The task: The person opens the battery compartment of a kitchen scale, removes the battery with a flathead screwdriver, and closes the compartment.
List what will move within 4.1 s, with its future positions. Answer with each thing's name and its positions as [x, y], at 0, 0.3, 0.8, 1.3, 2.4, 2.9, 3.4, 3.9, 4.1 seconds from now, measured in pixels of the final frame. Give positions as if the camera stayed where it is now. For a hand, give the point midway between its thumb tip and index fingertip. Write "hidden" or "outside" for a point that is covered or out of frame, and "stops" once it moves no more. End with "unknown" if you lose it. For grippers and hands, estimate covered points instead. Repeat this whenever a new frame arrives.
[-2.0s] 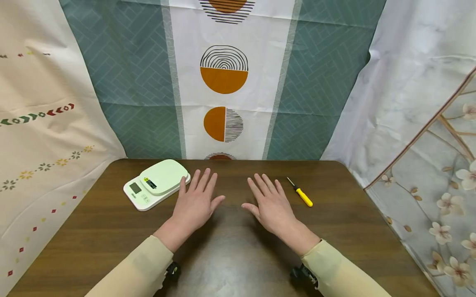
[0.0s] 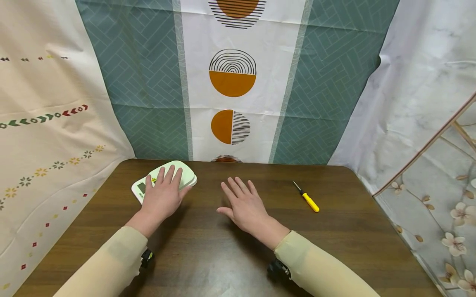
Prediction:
pale green kitchen scale: [164, 184] [164, 184] [164, 184] [164, 184] [164, 184] [164, 184] [168, 186] [172, 190] [174, 191]
right hand: [218, 197] [213, 197] [208, 196] [201, 196] [187, 202] [184, 202] [184, 200] [188, 200] [189, 200]

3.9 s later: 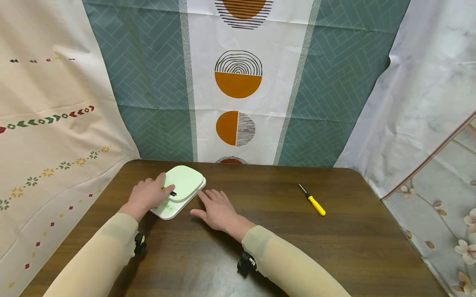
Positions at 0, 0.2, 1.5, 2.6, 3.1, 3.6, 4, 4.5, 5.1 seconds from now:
pale green kitchen scale: [177, 191] [179, 193] [198, 201] [220, 205] [230, 207] [238, 210] [245, 211] stops
left hand: [165, 181] [168, 182] [188, 196] [210, 204] [221, 208] [229, 210] [235, 211] [235, 211] [232, 206]
right hand: [192, 201] [194, 201] [207, 204] [228, 203] [239, 205] [246, 209] [253, 210] [254, 212] [257, 206]

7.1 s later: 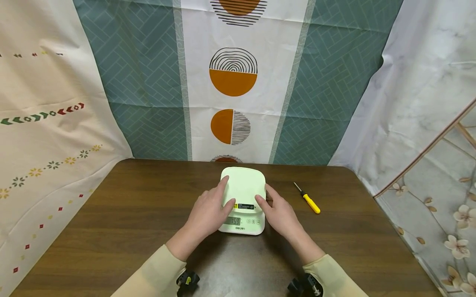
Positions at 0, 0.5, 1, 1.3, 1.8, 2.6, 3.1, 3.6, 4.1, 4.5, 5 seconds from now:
pale green kitchen scale: [242, 200] [243, 194] [244, 194] [245, 190] [246, 184] [247, 180] [246, 177] [247, 178] [245, 179] [245, 181] [243, 186]
left hand: [228, 189] [225, 181] [226, 181] [226, 179] [224, 175] [224, 176] [224, 176] [227, 176] [227, 177] [226, 181] [226, 186]
right hand: [258, 190] [262, 186] [262, 185] [264, 183] [265, 179] [266, 177] [266, 178] [267, 179] [265, 181] [265, 181] [263, 187]

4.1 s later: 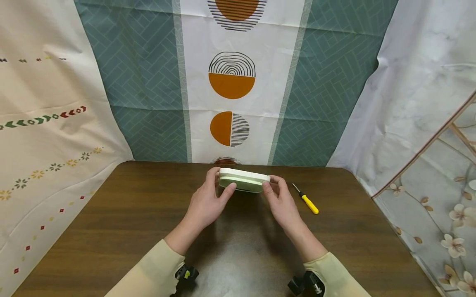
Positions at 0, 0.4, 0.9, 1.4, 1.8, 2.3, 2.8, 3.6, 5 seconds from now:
pale green kitchen scale: [244, 180] [243, 182] [242, 186] [240, 187] [240, 189] [241, 193] [241, 195] [241, 195] [240, 200]
left hand: [225, 178] [225, 181] [225, 187] [222, 189] [223, 191] [224, 195] [224, 201] [224, 203] [224, 210]
right hand: [263, 181] [263, 182] [261, 188] [258, 193] [258, 198] [257, 203] [258, 204] [254, 204] [254, 209]

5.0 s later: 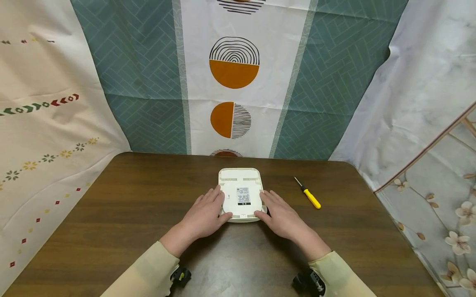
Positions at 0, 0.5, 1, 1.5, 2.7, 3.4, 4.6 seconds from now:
left hand: [225, 206] [225, 207] [228, 211] [223, 196] [225, 207] [230, 214] [232, 208]
right hand: [256, 204] [258, 201] [261, 196] [250, 210] [256, 213] unknown

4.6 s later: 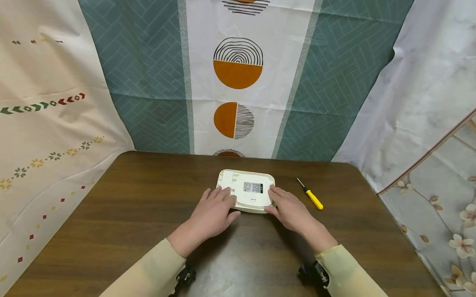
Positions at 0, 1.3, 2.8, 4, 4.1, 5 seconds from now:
yellow-handled flathead screwdriver: [310, 194] [310, 194] [309, 194] [307, 194] [306, 193] [300, 193]
left hand: [235, 207] [232, 198] stops

